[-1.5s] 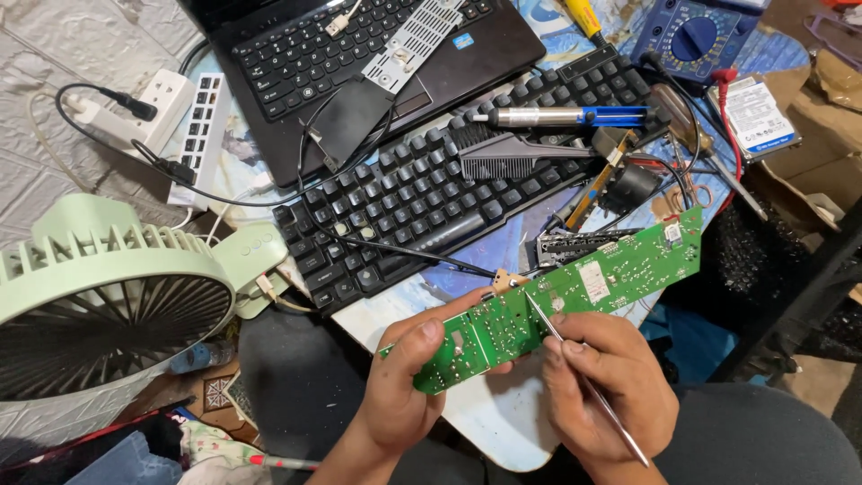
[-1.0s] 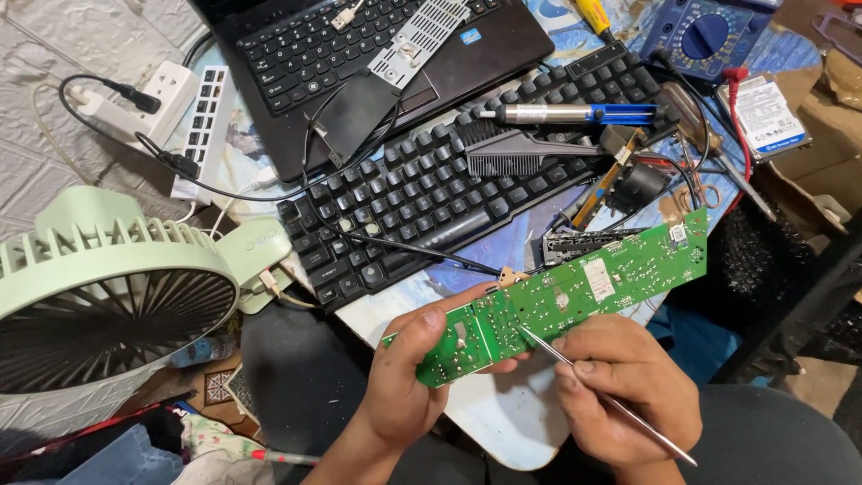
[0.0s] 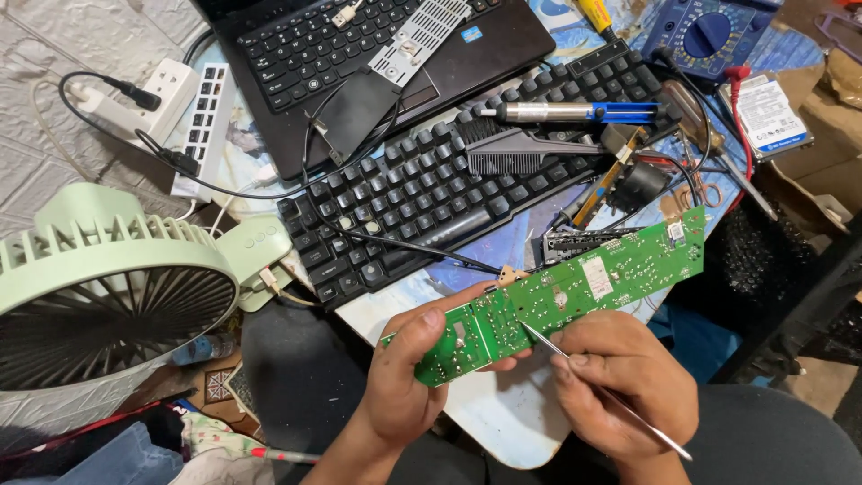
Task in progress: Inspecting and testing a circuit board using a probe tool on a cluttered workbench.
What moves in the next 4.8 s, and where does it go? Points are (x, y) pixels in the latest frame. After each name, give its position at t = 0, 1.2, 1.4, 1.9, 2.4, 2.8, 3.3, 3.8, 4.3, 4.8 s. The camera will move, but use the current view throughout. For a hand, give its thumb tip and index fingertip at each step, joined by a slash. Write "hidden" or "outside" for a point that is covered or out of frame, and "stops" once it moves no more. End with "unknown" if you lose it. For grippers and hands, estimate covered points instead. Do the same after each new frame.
long green circuit board: (554, 302) (558, 307) (564, 311) (566, 315) (565, 311) (562, 308) stops
thin metal tweezers used as a probe: (606, 391) (613, 396) (622, 389) (625, 379) (613, 385) (612, 384) (609, 377) (613, 374) stops
right hand: (559, 366)/(573, 364) (569, 381)/(571, 376) (586, 379)/(580, 369) (589, 378)/(588, 365) (573, 382)/(579, 373) (577, 380)/(576, 369) (575, 374)/(575, 363) (574, 367)/(579, 358) stops

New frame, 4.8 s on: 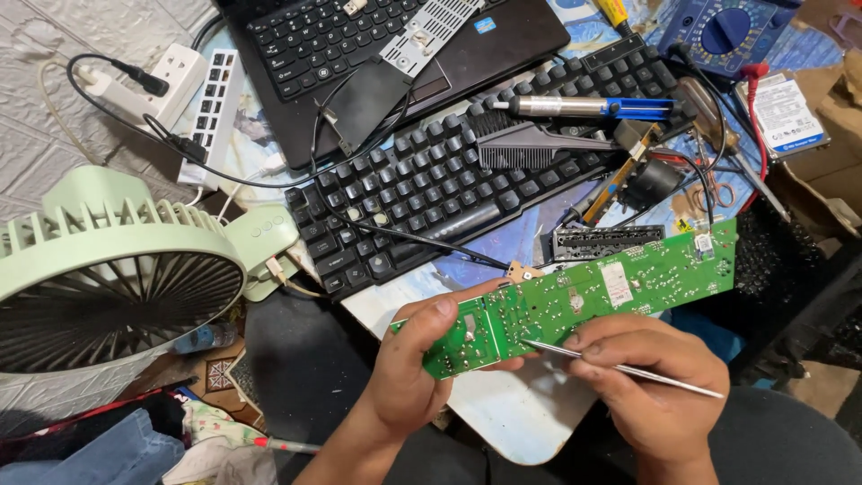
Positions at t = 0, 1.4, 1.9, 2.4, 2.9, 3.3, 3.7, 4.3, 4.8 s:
thin metal tweezers used as a probe: (622, 368) (615, 374) (612, 377) (590, 394) (593, 387) (607, 367) stops
right hand: (580, 362)/(588, 352) (572, 366)/(583, 358) (572, 369)/(576, 363) (548, 383)/(561, 370) (551, 373)/(564, 364) (573, 370)/(576, 356) (570, 370)/(576, 356) (576, 367)/(582, 346) (568, 368)/(575, 353)

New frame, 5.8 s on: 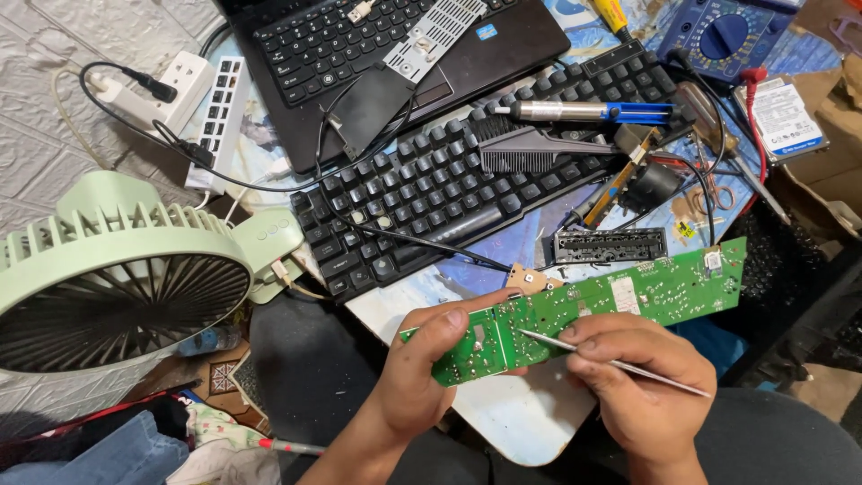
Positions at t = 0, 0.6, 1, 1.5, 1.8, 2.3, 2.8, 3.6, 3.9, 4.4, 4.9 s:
long green circuit board: (578, 313) (578, 314) (579, 314) (578, 316) (581, 317) (580, 316) (578, 316) (577, 315) (576, 314) (575, 314) (565, 298)
thin metal tweezers used as a probe: (614, 362) (605, 364) (606, 365) (611, 359) (611, 358) (609, 359) (608, 360) (602, 366) (602, 362) (599, 359) (637, 385)
left hand: (463, 318)/(512, 299) (465, 318)/(513, 302) (464, 318)/(512, 301) (466, 320)/(515, 303) (469, 321)/(518, 303) (467, 319)/(515, 302) (466, 319)/(513, 302) (463, 318)/(511, 301) (465, 318)/(511, 301) (465, 316)/(514, 300) (446, 305)/(497, 289)
right hand: (571, 360)/(585, 349) (567, 360)/(579, 347) (567, 359)/(578, 350) (572, 359)/(582, 345) (576, 356)/(582, 344) (574, 352)/(581, 345) (574, 353)/(583, 344) (566, 362)/(575, 350) (564, 358)/(574, 347) (562, 359)/(571, 345) (597, 370)/(606, 364)

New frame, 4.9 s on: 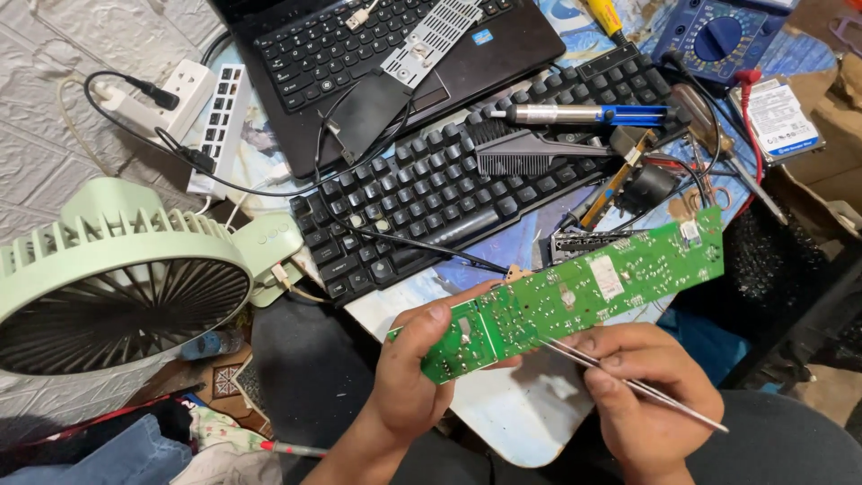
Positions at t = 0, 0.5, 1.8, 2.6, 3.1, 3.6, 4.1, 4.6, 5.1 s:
thin metal tweezers used as a probe: (633, 384) (600, 398) (605, 385) (602, 381) (604, 382) (605, 380) (610, 376) (615, 383) (601, 386)
right hand: (593, 370)/(603, 364) (558, 391)/(576, 378) (565, 385)/(579, 371) (570, 381)/(581, 360) (569, 379)/(583, 363) (572, 375)/(580, 363) (571, 370)/(588, 360) (570, 378)/(589, 368) (564, 384)/(572, 371)

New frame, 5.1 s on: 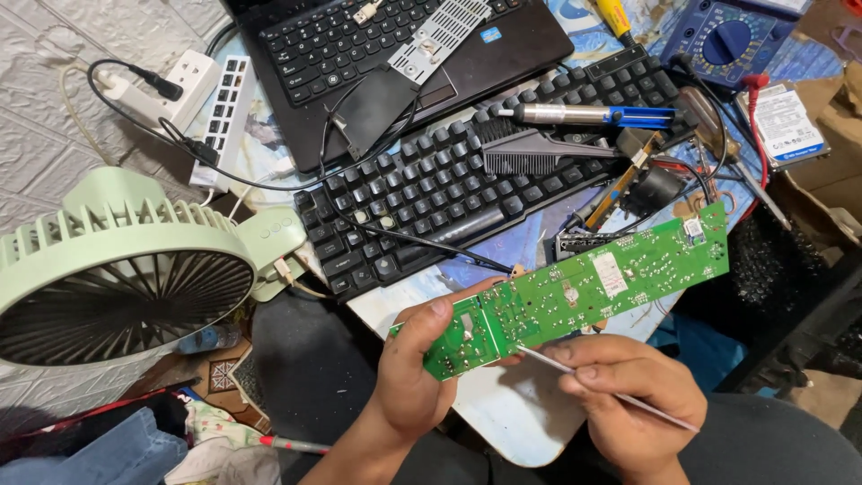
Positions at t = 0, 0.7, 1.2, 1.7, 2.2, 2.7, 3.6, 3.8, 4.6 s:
thin metal tweezers used as a probe: (607, 388) (609, 390) (596, 398) (615, 398) (644, 405) (641, 400) (640, 400) (641, 401) (632, 403)
right hand: (570, 385)/(578, 372) (569, 385)/(581, 376) (557, 398)/(571, 390) (570, 390)/(591, 381) (609, 377)/(638, 383) (612, 377)/(643, 383) (610, 377)/(637, 385) (611, 377)/(641, 383) (604, 377)/(628, 386)

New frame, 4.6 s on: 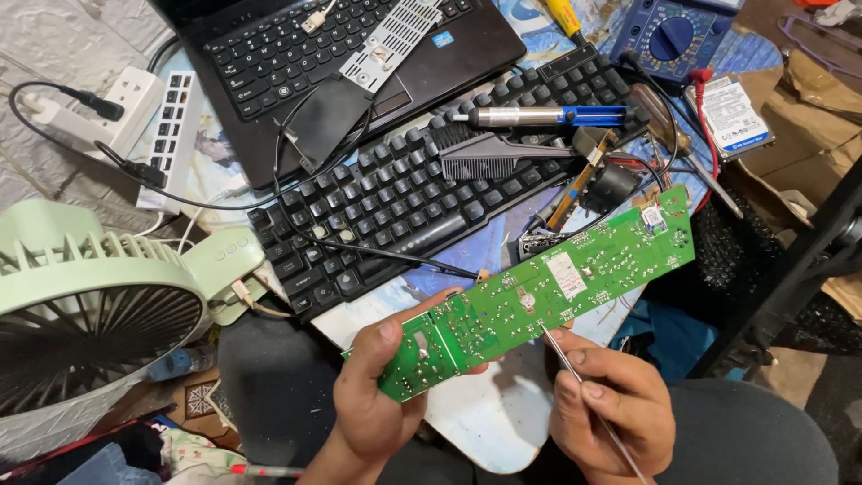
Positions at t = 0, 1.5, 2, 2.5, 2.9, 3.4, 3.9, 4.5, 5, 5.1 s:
thin metal tweezers used as a probe: (595, 406) (586, 410) (606, 407) (607, 396) (629, 381) (639, 370) (601, 409) (529, 374) (528, 374) (522, 379)
right hand: (568, 381)/(590, 389) (561, 391)/(580, 395) (573, 385)/(589, 388) (577, 376)/(594, 380) (585, 369)/(606, 370) (594, 366)/(608, 356) (562, 392)/(578, 368) (525, 402)/(533, 382) (525, 398)/(530, 379) (518, 408)/(521, 388)

